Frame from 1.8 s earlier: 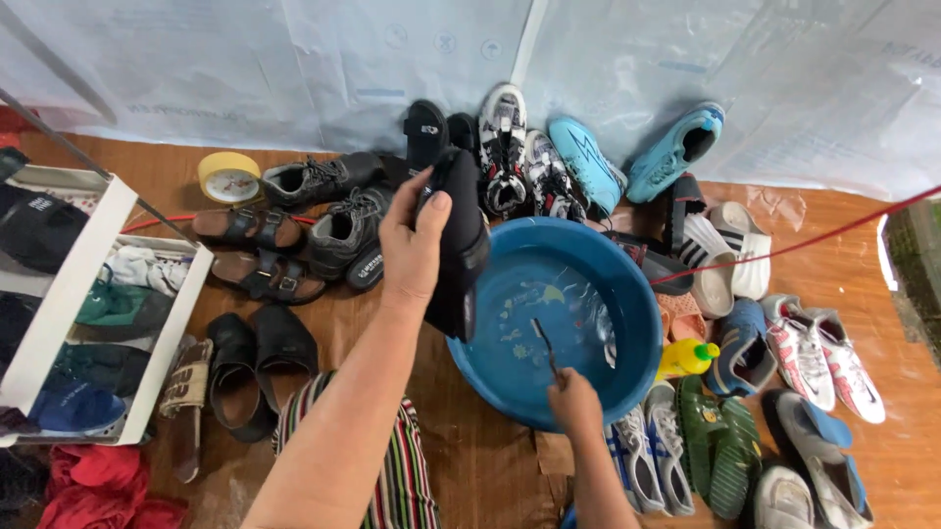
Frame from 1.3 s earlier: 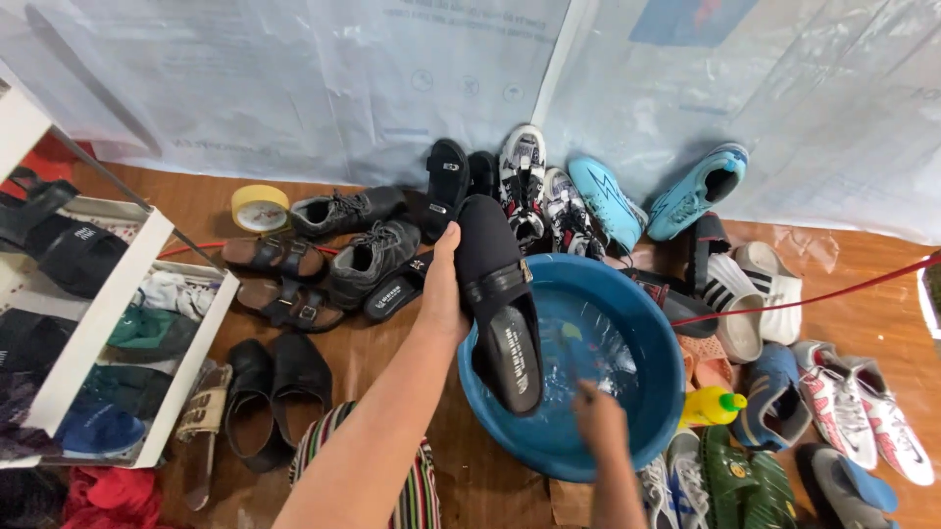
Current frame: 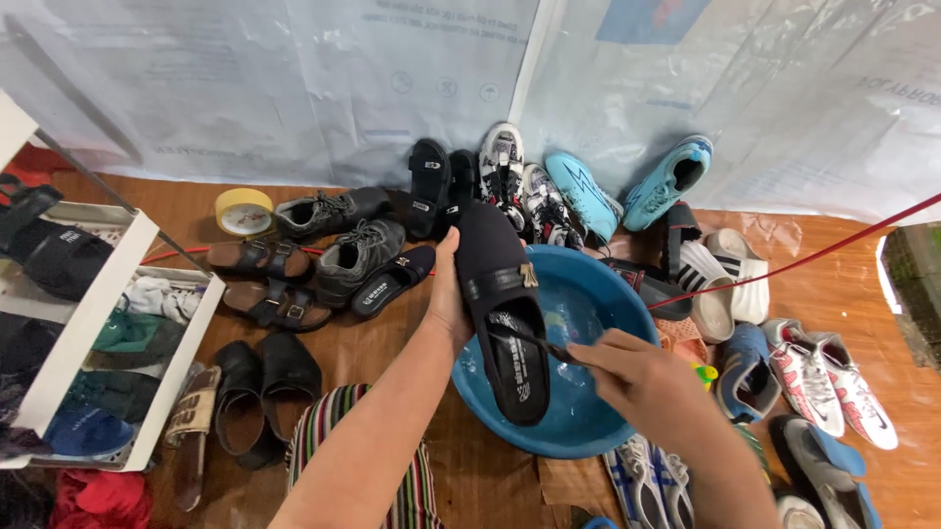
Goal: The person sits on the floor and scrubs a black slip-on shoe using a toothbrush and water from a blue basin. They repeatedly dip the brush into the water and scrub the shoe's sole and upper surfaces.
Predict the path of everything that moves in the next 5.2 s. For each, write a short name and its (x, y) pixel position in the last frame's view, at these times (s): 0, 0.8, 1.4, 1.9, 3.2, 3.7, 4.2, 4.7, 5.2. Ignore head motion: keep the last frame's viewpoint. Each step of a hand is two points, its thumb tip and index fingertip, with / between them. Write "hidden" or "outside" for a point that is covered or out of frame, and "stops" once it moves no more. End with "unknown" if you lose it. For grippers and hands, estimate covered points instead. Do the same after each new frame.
black slip-on shoe with gold buckle: (501, 309) (499, 306) (476, 290) (478, 292) (518, 297) (514, 293) (520, 295) stops
dark toothbrush: (541, 342) (570, 353) (587, 357) (562, 375) (540, 347) (552, 356) (538, 353) stops
left hand: (450, 227)/(515, 238) (447, 233)/(482, 239) (437, 225)/(450, 232) (467, 245)/(436, 252) (500, 271)/(470, 271) (491, 267)/(468, 267) (503, 278)/(480, 263) (506, 286)/(484, 256) (507, 292)/(495, 244)
right hand: (600, 378)/(575, 354) (619, 384)/(596, 364) (626, 394)/(610, 374) (585, 407)/(573, 386) (533, 380)/(545, 341) (551, 380)/(562, 344) (537, 378)/(546, 337) (544, 378)/(552, 341) (544, 383)/(548, 346)

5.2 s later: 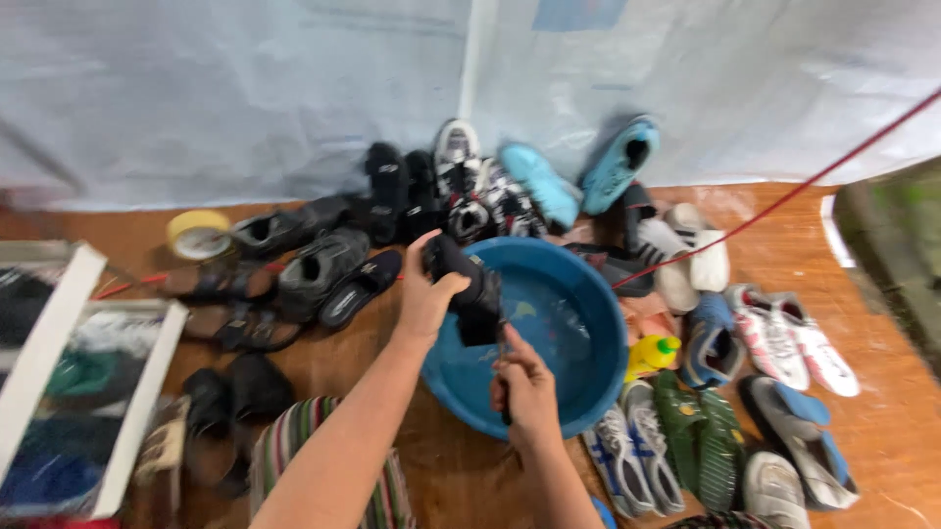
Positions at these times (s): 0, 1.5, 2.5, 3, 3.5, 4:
black slip-on shoe with gold buckle: (470, 289) (457, 286) (453, 284) (449, 281) stops
dark toothbrush: (501, 341) (481, 322) (523, 328) (504, 329) (478, 330) (514, 324)
left hand: (457, 282)/(441, 235) (428, 256)/(400, 261) (420, 258)/(392, 263) (410, 254)/(388, 267) (404, 251)/(383, 268) (399, 250)/(379, 269)
right hand: (504, 366)/(506, 330) (488, 368)/(488, 338) (521, 366)/(526, 343) (502, 369)/(508, 338) (481, 374)/(485, 344) (508, 367)/(517, 343)

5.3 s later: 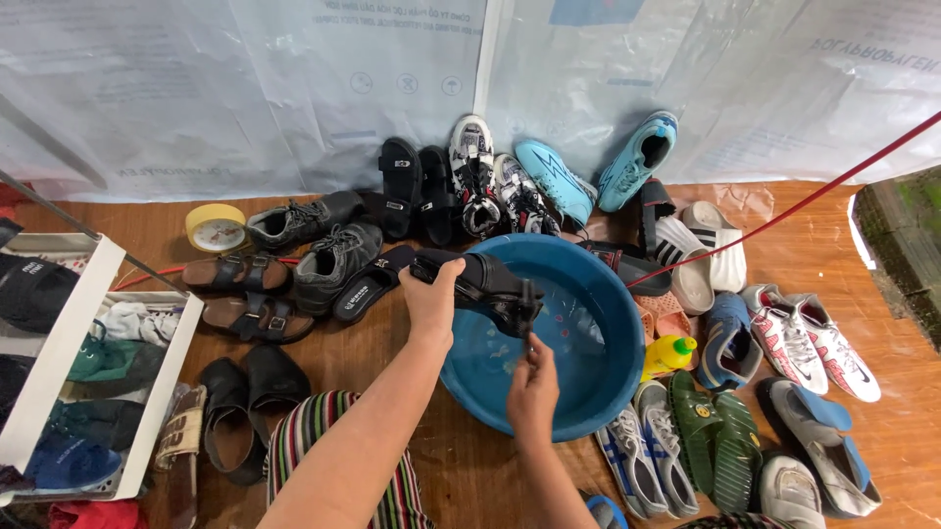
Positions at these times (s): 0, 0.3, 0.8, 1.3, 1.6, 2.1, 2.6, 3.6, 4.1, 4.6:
black slip-on shoe with gold buckle: (481, 285) (484, 284) (475, 290) (482, 296) (481, 296) (478, 303) (486, 315) (501, 320) (510, 330) (492, 289)
dark toothbrush: (528, 323) (526, 321) (516, 316) (511, 333) (511, 342) (489, 329) (514, 344) (539, 315) (547, 306) (495, 323)
left hand: (455, 263)/(431, 264) (462, 267)/(436, 253) (458, 273)/(439, 235) (472, 269)/(456, 234) (472, 260)/(448, 234) (459, 254)/(436, 248) (481, 266)/(468, 250) (508, 297)/(505, 252) (508, 292)/(504, 269) (466, 263)/(452, 249)
right hand: (522, 362)/(530, 339) (521, 361)/(528, 335) (518, 358)/(523, 329) (515, 366)/(514, 330) (508, 365)/(509, 331) (497, 374)/(496, 342) (514, 365)/(514, 333) (543, 347)/(545, 326) (532, 351)/(547, 322) (500, 365)/(501, 335)

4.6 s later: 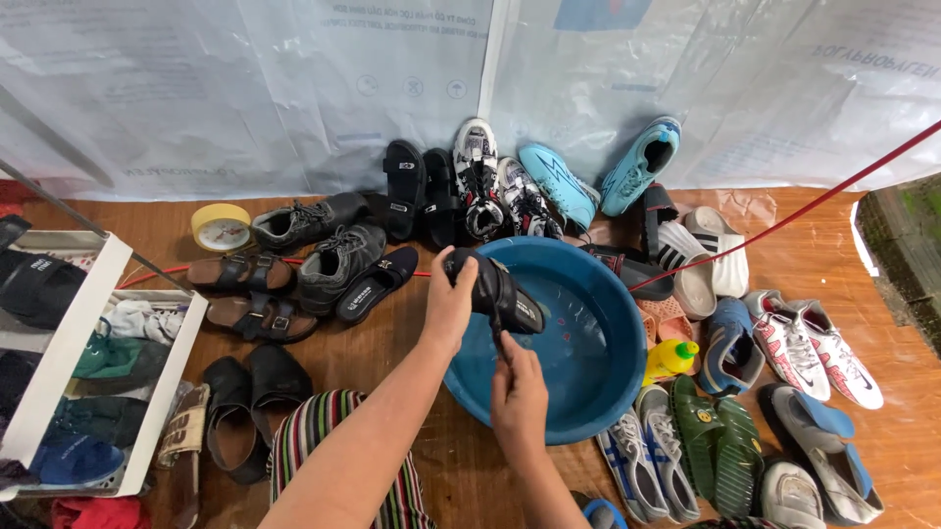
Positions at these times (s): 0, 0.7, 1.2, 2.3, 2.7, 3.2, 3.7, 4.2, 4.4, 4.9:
black slip-on shoe with gold buckle: (494, 291) (511, 308) (507, 305) (513, 312) (505, 293) (506, 293) (505, 294) (490, 300) stops
dark toothbrush: (497, 325) (532, 304) (532, 306) (564, 303) (536, 306) (538, 305) (564, 318) (543, 343) (537, 304) (519, 308)
left hand: (469, 265)/(455, 251) (502, 289)/(499, 260) (498, 286)/(502, 259) (511, 308)/(505, 279) (493, 299)/(490, 262) (490, 303)/(494, 265) (494, 293)/(492, 259) (485, 294)/(482, 262) stops
right hand: (501, 366)/(503, 337) (536, 353)/(539, 325) (537, 356)/(540, 326) (557, 333)/(544, 349) (534, 355)/(545, 315) (541, 355)/(551, 316) (572, 354)/(574, 322) (557, 375)/(550, 357) (556, 348)/(550, 318) (533, 350)/(530, 319)

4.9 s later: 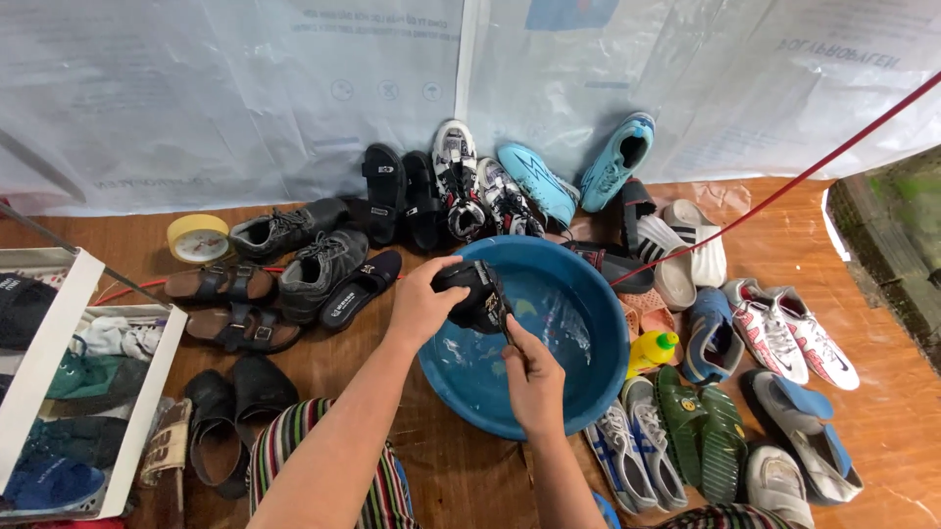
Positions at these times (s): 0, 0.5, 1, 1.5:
dark toothbrush: (501, 309) (510, 308) (534, 319) (528, 313)
right hand: (516, 349)/(513, 319) (519, 356)/(519, 321) (541, 354)/(539, 331) (535, 358)/(536, 334)

